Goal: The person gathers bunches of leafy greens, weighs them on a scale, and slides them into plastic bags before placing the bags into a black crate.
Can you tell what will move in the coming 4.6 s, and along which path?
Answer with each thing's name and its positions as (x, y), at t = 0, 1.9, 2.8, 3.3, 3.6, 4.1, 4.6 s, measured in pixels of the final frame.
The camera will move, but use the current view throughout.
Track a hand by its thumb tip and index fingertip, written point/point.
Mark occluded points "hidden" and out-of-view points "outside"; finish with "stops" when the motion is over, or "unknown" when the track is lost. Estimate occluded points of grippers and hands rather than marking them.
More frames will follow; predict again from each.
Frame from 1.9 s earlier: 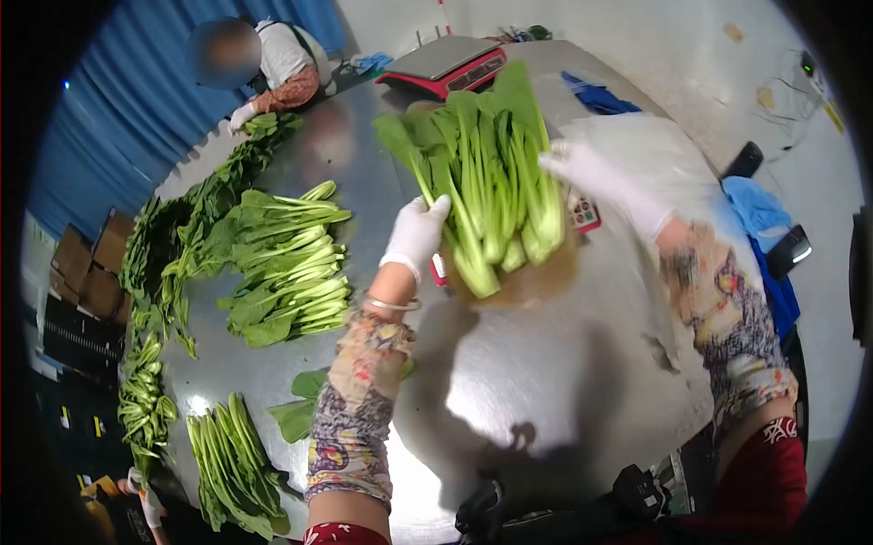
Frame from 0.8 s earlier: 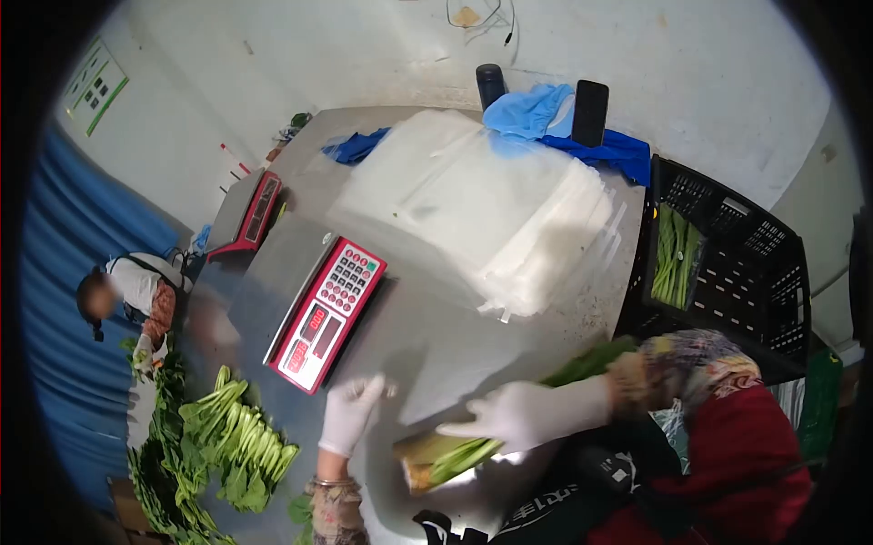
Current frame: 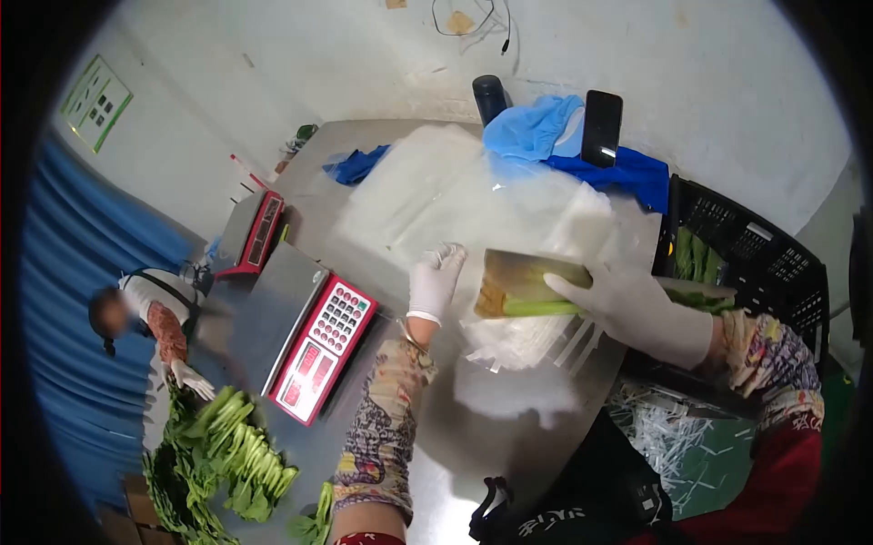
brown translucent plastic sheet: (573, 286) (426, 398) (302, 330) (274, 311) (269, 339) stops
bunch of leafy greens: (600, 300) (371, 495) (293, 502) (388, 457) (425, 442) stops
clear plastic bag: (511, 238) (417, 498) (273, 421) (412, 478) (466, 457) (478, 488) (482, 485)
left hand: (466, 257)/(464, 254) (367, 485)/(362, 476) (181, 387)/(205, 360) (462, 540)/(446, 496) (428, 418)/(408, 386) (509, 540)/outside (502, 540)/outside
right hand: (595, 304)/(561, 275) (454, 517)/(419, 423) (249, 423)/(232, 341) (318, 354)/(296, 342) (321, 382)/(298, 367) (560, 524)/(566, 521) outside

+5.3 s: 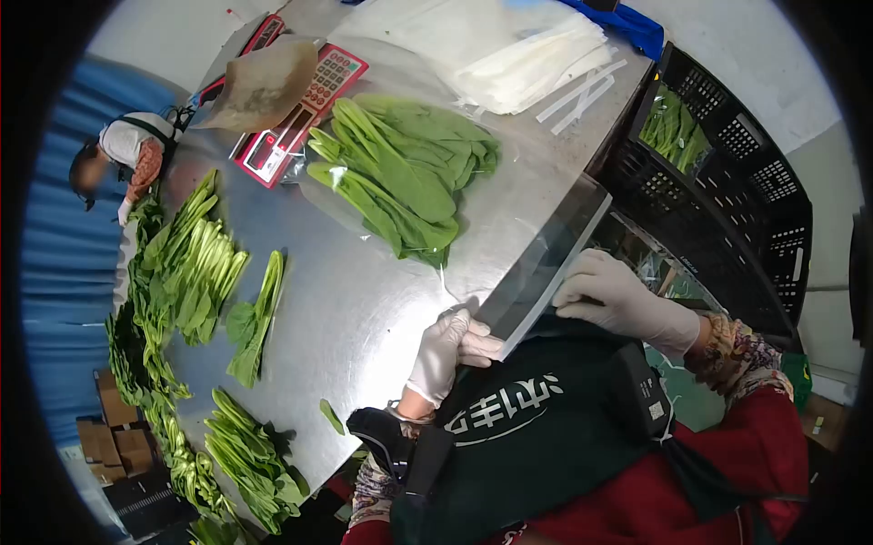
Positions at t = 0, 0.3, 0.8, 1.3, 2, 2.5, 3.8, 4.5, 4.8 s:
bunch of leafy greens: (400, 170) (400, 170) (391, 185) (392, 185) (420, 222) (420, 209) (689, 143) hidden hidden
clear plastic bag: (450, 211) (450, 211) (429, 238) (421, 228) (418, 234) (418, 238) (687, 138) hidden hidden
single stalk of leafy greens: (256, 320) (256, 320) (256, 320) (256, 320) (256, 320) (256, 320) (250, 321) (206, 313) hidden
left hand: (461, 312)/(482, 328) (466, 312)/(491, 334) (366, 356)/(384, 365) (400, 325)/(397, 305) (345, 313)/(328, 311) (417, 257)/(385, 218) (274, 281)/(260, 288) (209, 289)/(217, 288) (199, 293)/(210, 287)
right hand: (564, 319)/(565, 305) (517, 350)/(518, 339) (696, 280)/(689, 266) (530, 213)/(505, 206) (532, 230)/(532, 254) (470, 206)/(451, 165) (721, 122)/(720, 117) (203, 230)/(210, 222) (212, 262)/(215, 254)

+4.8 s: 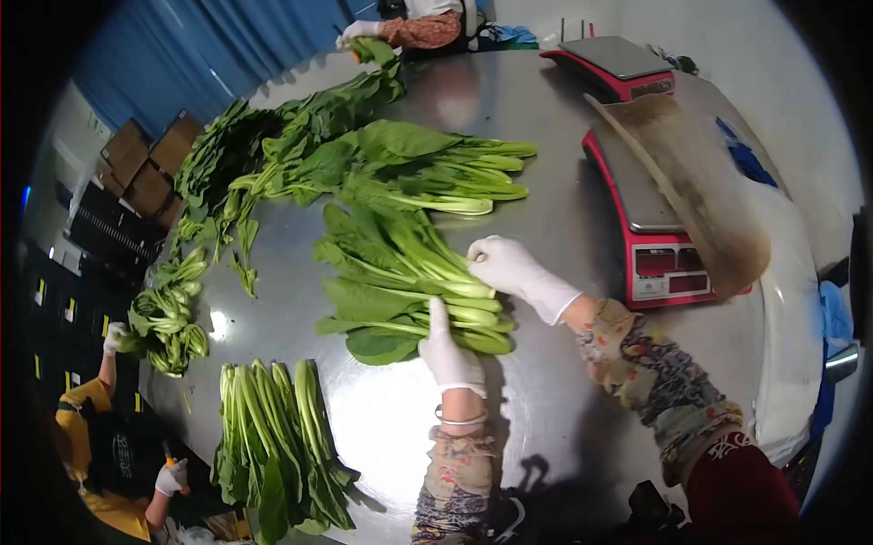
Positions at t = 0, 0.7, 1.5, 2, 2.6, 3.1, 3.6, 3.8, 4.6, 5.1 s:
brown translucent plastic sheet: (689, 188) (689, 188) (689, 188) (689, 188) (645, 395) (610, 495) (690, 516) (754, 491) (778, 455) (778, 425)
bunch of leafy greens: (409, 286) (717, 196) (678, 183) (678, 183) (686, 317) (648, 455) (697, 509) (761, 488) (793, 433) (790, 411)
clear plastic bag: hidden hidden hidden hidden hidden hidden hidden hidden (815, 382) (821, 400)
left hand: (435, 299)/(442, 294) (772, 311)/(746, 286) (696, 147)/(648, 208) (659, 160)/(649, 197) (659, 321)/(640, 297) (609, 460)/(617, 442) (743, 458)/(744, 446) (792, 387)/(794, 372) (809, 357)/(808, 351) (818, 415)/(818, 411)
right hand: (469, 265)/(473, 252) (773, 285)/(759, 230) (745, 172)/(735, 172) (761, 177)/(748, 176) (687, 418)/(678, 398) (659, 503)/(643, 499) (699, 540)/(731, 495) (747, 535)/(779, 494) (783, 479)/(805, 445) (791, 431)/(810, 408)

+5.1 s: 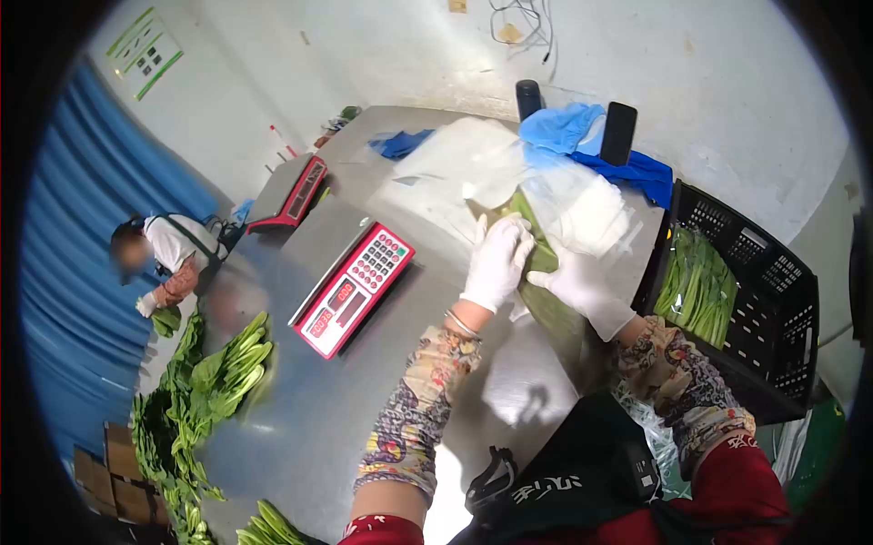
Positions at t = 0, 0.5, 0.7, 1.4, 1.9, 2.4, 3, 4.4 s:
brown translucent plastic sheet: (543, 279) (477, 374) (429, 383) (365, 432) (356, 416) (246, 408) (348, 91) (337, 244)
bunch of leafy greens: (539, 259) (464, 344) (435, 367) (352, 412) (366, 404) (323, 442) (313, 407) (360, 429)
clear plastic bag: (511, 232) (454, 331) (429, 384) (382, 437) (381, 415) (294, 418) (297, 423) (412, 430)
left hand: (530, 240)/(525, 239) (421, 372)/(402, 348) (462, 424)/(457, 399) (458, 488)/(465, 478) (380, 441)/(377, 422) (309, 467)/(263, 434) (287, 451)/(288, 415) (465, 494)/(487, 495)
right hand: (531, 280)/(548, 234) (493, 402)/(497, 332) (471, 422)/(466, 361) (371, 434)/(349, 393) (449, 415)/(422, 393) (237, 450)/(222, 417) (338, 177)/(339, 145) (504, 506)/(500, 495)

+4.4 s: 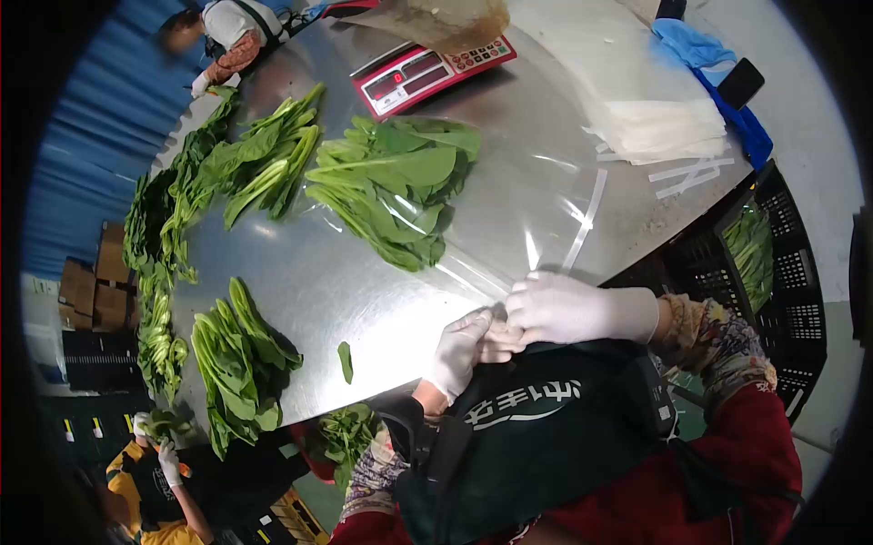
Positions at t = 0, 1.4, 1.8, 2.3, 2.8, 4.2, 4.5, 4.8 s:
bunch of leafy greens: (396, 184) (385, 197) (412, 214) (413, 208) (417, 213) (756, 235) stops
clear plastic bag: (457, 204) (444, 245) (417, 239) (424, 241) (424, 240) (756, 235) stops
bunch of leafy greens: (270, 157) (270, 157) (270, 157) (270, 157) (270, 157) (270, 157) (269, 156) (241, 158)
left hand: (482, 311)/(504, 324) (423, 317)/(419, 287) (369, 318)/(395, 324) (394, 266)/(350, 233) (408, 265)/(367, 238) (294, 188)/(306, 178) (275, 194)/(279, 189) (266, 183)/(263, 188)
right hand: (521, 345)/(521, 329) (520, 206)/(493, 208) (505, 209)/(525, 237) (492, 204)/(519, 229) (455, 153)/(430, 127) (789, 273)/(791, 261) (479, 129)/(456, 109) (274, 138)/(247, 108)

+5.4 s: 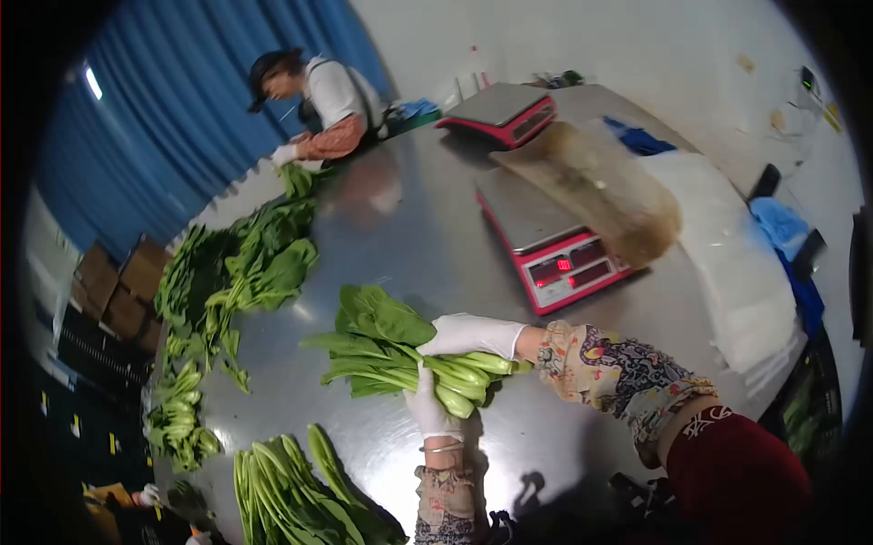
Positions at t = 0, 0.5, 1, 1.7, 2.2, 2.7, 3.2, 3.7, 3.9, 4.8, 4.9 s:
bunch of leafy greens: (409, 354) (606, 132) (595, 162) (664, 177) stops
small handful of leafy stalks: hidden hidden hidden (610, 128) (475, 347) (518, 270) (510, 308) (499, 356) (499, 356) (419, 390) (418, 394)
left hand: (418, 361)/(418, 349) (578, 136)/(568, 148) (576, 189)/(565, 187) (556, 170)/(560, 201) (502, 338)/(508, 327) (550, 281)/(549, 273) (536, 326)/(539, 312) (527, 373)/(528, 357) (532, 374)/(534, 358) (429, 424)/(404, 412) (412, 419)/(371, 407)
right hand: (420, 350)/(434, 341) (607, 134)/(601, 149) (598, 174)/(612, 147) (658, 174)/(649, 179) (608, 251)/(620, 247) (611, 214)/(622, 190) (618, 315)/(610, 302) (605, 237)/(614, 220) (600, 260)/(604, 252) (659, 159)/(657, 165) (644, 155)/(640, 170)

